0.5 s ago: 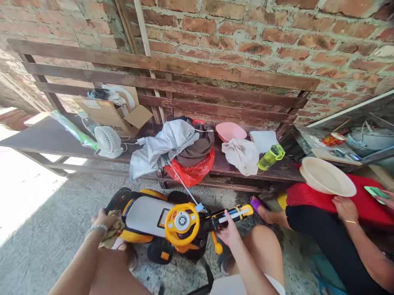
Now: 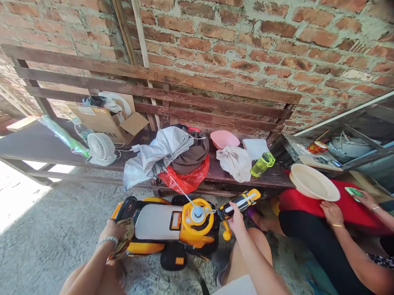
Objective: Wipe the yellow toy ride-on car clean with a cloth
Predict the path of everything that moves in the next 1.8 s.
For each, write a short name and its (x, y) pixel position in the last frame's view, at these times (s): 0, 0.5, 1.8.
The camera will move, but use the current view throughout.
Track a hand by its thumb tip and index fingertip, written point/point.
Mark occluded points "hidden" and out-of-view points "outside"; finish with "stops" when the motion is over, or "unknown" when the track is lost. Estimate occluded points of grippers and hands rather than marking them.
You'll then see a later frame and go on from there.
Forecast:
yellow toy ride-on car: (179, 225) (184, 225) (191, 239)
tan patterned cloth: (123, 236) (130, 238) (120, 228)
left hand: (123, 225)/(119, 225) (130, 223)/(128, 222) (110, 220)/(112, 212)
right hand: (229, 203)/(231, 206) (237, 195)/(235, 201) (237, 208)/(244, 202)

